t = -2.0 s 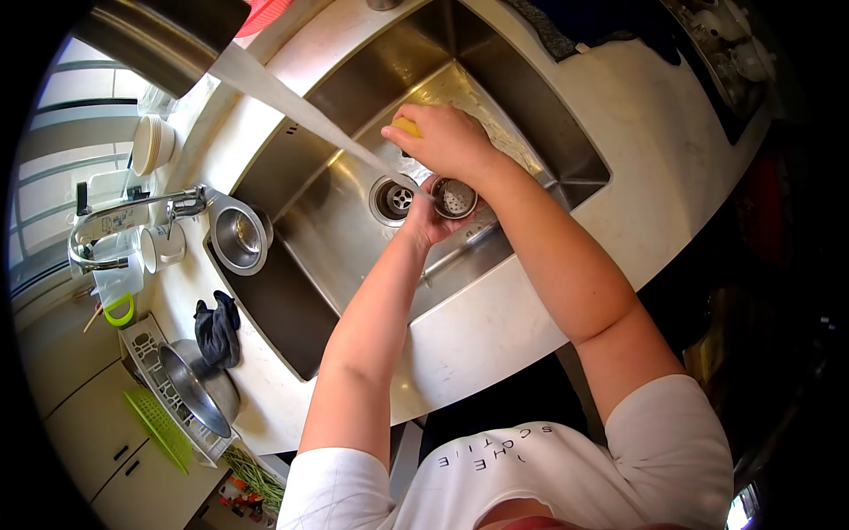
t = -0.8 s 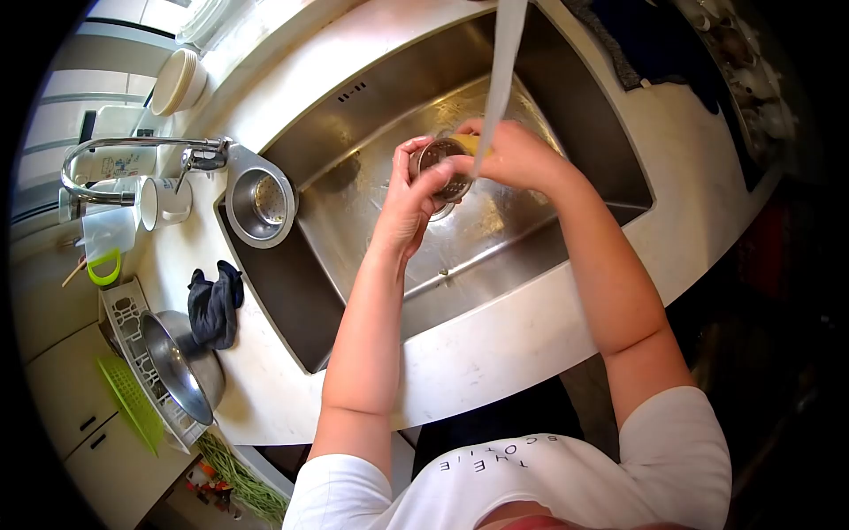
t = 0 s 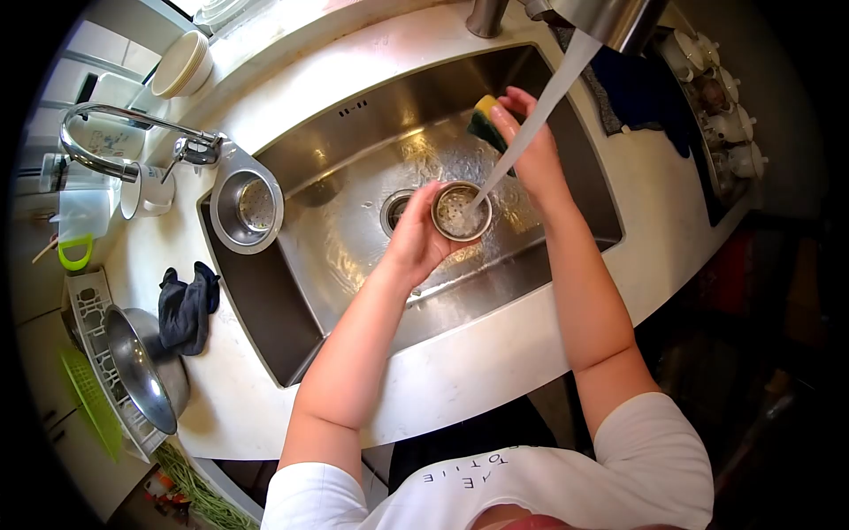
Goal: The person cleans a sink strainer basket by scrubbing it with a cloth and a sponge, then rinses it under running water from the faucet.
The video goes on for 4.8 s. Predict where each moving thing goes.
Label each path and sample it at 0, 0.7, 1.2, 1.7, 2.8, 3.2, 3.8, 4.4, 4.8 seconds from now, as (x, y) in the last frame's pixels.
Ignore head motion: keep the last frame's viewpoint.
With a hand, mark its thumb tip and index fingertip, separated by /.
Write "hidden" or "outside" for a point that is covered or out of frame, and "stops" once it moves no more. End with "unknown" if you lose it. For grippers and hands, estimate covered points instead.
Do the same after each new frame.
perforated steel strainer basket: (460, 211) (403, 194) (397, 202) (404, 208) (395, 202) (403, 202) (396, 202) (390, 195) (381, 190)
yellow and green sponge: (488, 122) (549, 69) (384, 211) (393, 220) (404, 224) (420, 187) (431, 214) (432, 244) (435, 266)
left hand: (436, 186)/(468, 186) (373, 171)/(401, 159) (363, 173)/(395, 171) (369, 174)/(406, 178) (355, 179)/(385, 179) (370, 177)/(399, 179) (354, 176)/(395, 169) (345, 173)/(380, 161) (340, 181)/(375, 164)
right hand: (488, 112)/(501, 97) (556, 32)/(567, 16) (415, 235)/(390, 212) (405, 224)/(377, 198) (417, 236)/(379, 219) (441, 227)/(403, 215) (438, 230)/(416, 184) (455, 237)/(382, 184) (451, 259)/(413, 211)

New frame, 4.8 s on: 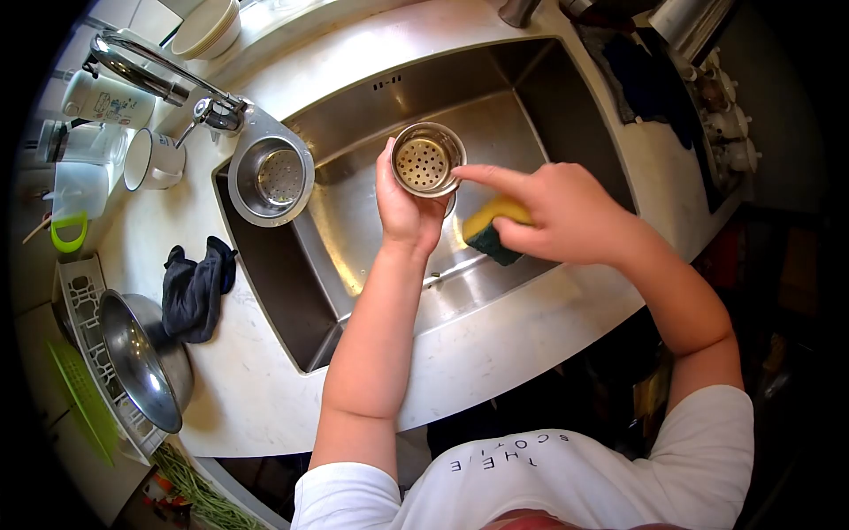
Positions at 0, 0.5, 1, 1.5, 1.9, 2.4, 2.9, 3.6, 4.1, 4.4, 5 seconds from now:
perforated steel strainer basket: (428, 159) (427, 161) (444, 175) (449, 177) (447, 175) (447, 172) (453, 187) (447, 182) (428, 167) (431, 171) (425, 162)
yellow and green sponge: (495, 229) (426, 175) (435, 191) (456, 162) (445, 159) (449, 157) (448, 174) (441, 169) (505, 138) (521, 183) (500, 136)
left hand: (386, 147)/(424, 133) (387, 151)/(428, 134) (415, 152)/(452, 150) (420, 148)/(458, 150) (416, 149)/(449, 146) (417, 149)/(450, 154) (430, 155)/(459, 167) (425, 147)/(456, 162) (383, 148)/(425, 133) (389, 143)/(430, 133) (380, 145)/(420, 130)
right hand: (511, 222)/(472, 176) (445, 194)/(432, 175) (472, 201)/(457, 196) (487, 179)/(463, 172) (472, 187)/(443, 184) (466, 192)/(437, 184) (483, 212)/(448, 207) (467, 201)/(445, 200) (533, 129)/(505, 112) (553, 164)/(513, 148) (537, 145)/(506, 108)

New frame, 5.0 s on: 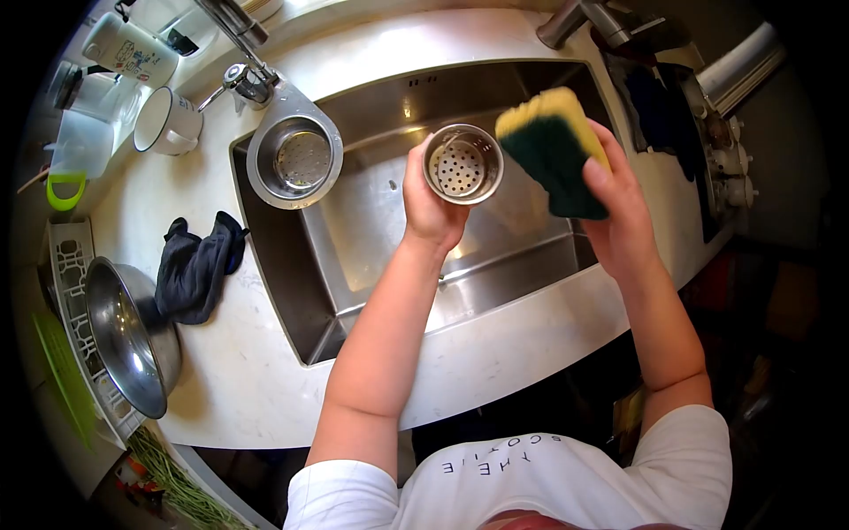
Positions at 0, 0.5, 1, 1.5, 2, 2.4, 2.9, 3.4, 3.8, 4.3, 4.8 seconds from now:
perforated steel strainer basket: (463, 164) (483, 183) (484, 189) (482, 182) (479, 179) (466, 166) (461, 171) (475, 167) (470, 168) (459, 172) (461, 167)
yellow and green sponge: (553, 151) (506, 205) (502, 193) (498, 182) (508, 182) (520, 182) (501, 201) (505, 198) (494, 201) (499, 206) (481, 168)
left hand: (420, 141)/(462, 132) (468, 155)/(487, 161) (460, 154)/(485, 166) (452, 147)/(483, 160) (449, 140)/(482, 149) (437, 150)/(473, 134) (429, 153)/(466, 141) (446, 135)/(478, 141) (429, 138)/(467, 139) (426, 155)/(460, 138) (431, 137)/(471, 148)
right hand: (586, 164)/(560, 126) (495, 225)/(486, 219) (504, 225)/(487, 212) (520, 197)/(492, 187) (513, 209)/(480, 198) (518, 170)/(480, 150) (482, 212)/(466, 193) (489, 216)/(477, 196) (507, 205)/(475, 184) (501, 231)/(464, 192) (520, 174)/(479, 152)

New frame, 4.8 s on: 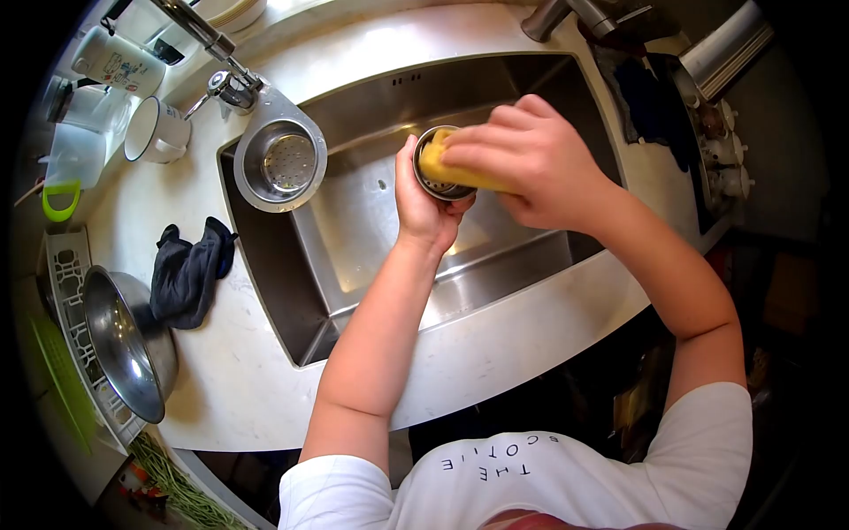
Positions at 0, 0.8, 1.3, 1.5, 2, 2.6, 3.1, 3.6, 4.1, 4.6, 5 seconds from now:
perforated steel strainer basket: (443, 164) (462, 171) (463, 168) (472, 176) (480, 178) (441, 166) (481, 185) (496, 193) (486, 193) (493, 179) (506, 185)
yellow and green sponge: (460, 164) (466, 186) (549, 95) (617, 56) (614, 61) (487, 175) (502, 158) (511, 146) (504, 146) (511, 139) (510, 132)
metal faucet lever handle: (633, 12) (633, 12) (633, 12) (631, 15) (637, 29) hidden hidden hidden hidden hidden hidden
left hand: (412, 135)/(452, 145) (433, 141)/(465, 155) (423, 139)/(470, 146) (444, 138)/(497, 149) (449, 147)/(488, 159) (409, 151)/(445, 154) (451, 165)/(477, 170) (474, 174)/(497, 179) (470, 165)/(490, 180) (479, 159)/(498, 171) (499, 163)/(506, 173)
right hand: (501, 169)/(457, 148) (509, 183)/(469, 184) (577, 109)/(543, 65) (631, 61)/(633, 8) (626, 81)/(631, 27) (471, 193)/(473, 177) (488, 161)/(502, 154) (498, 155)/(514, 138) (491, 156)/(506, 137) (500, 148)/(515, 131) (510, 137)/(516, 123)

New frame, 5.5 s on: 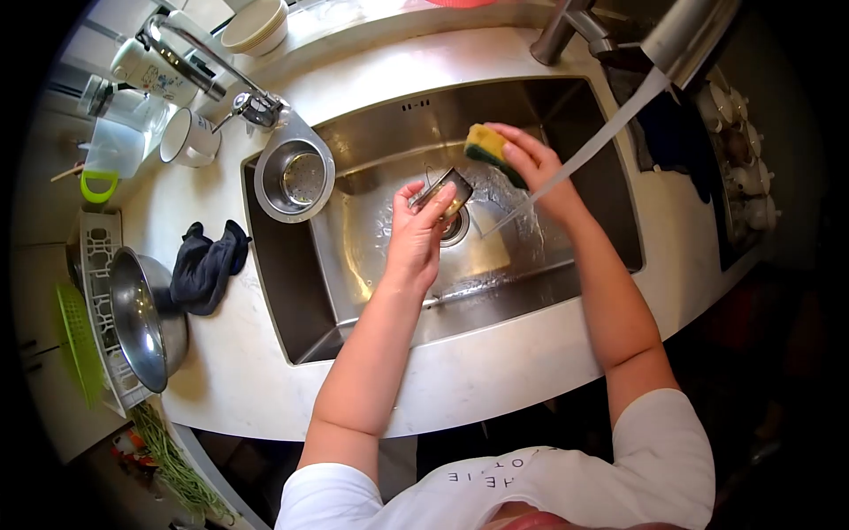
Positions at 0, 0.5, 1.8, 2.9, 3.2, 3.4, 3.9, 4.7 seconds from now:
perforated steel strainer basket: (443, 195) (448, 188) (427, 190) (415, 188) (416, 198) (418, 199) (423, 202) (440, 212)
yellow and green sponge: (495, 154) (471, 211) (413, 209) (406, 223) (457, 180) (380, 191) (435, 198) (441, 157)
left hand: (441, 189)/(423, 178) (448, 180)/(443, 161) (393, 185)/(424, 182) (377, 188)/(415, 171) (384, 188)/(428, 171) (405, 188)/(439, 176) (400, 197)/(430, 179) (414, 190)/(439, 181)
right hand: (505, 146)/(489, 132) (459, 219)/(468, 212) (418, 214)/(406, 196) (408, 226)/(404, 217) (451, 184)/(451, 170) (389, 211)/(385, 204) (431, 205)/(431, 196) (441, 157)/(449, 156)

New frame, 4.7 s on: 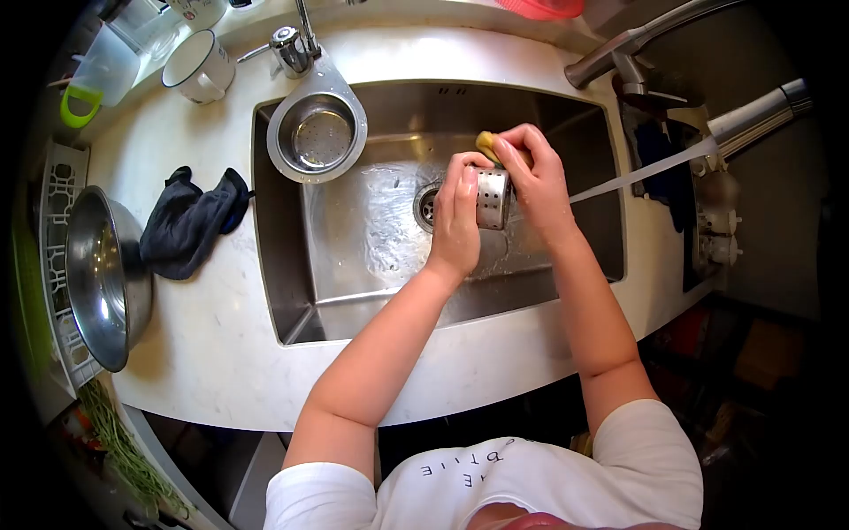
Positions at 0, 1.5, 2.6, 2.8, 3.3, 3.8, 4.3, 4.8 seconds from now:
perforated steel strainer basket: (488, 199) (459, 196) (500, 228) (508, 219) (451, 188) (458, 185) (473, 172) (467, 169)
yellow and green sponge: (497, 148) (507, 196) (554, 183) (569, 167) (653, 113) (482, 170) (507, 157) (510, 160)
left hand: (471, 173)/(488, 170) (439, 174)/(445, 179) (503, 202)/(507, 211) (503, 196)/(511, 209) (429, 164)/(453, 165) (432, 155)/(468, 152) (467, 157)/(451, 139) (442, 154)/(458, 148)
right hand: (500, 148)/(504, 149) (493, 195)/(485, 195) (544, 170)/(538, 174) (554, 162)/(557, 153) (650, 96)/(648, 88) (481, 182)/(482, 168) (499, 152)/(496, 132) (486, 162)/(495, 153)

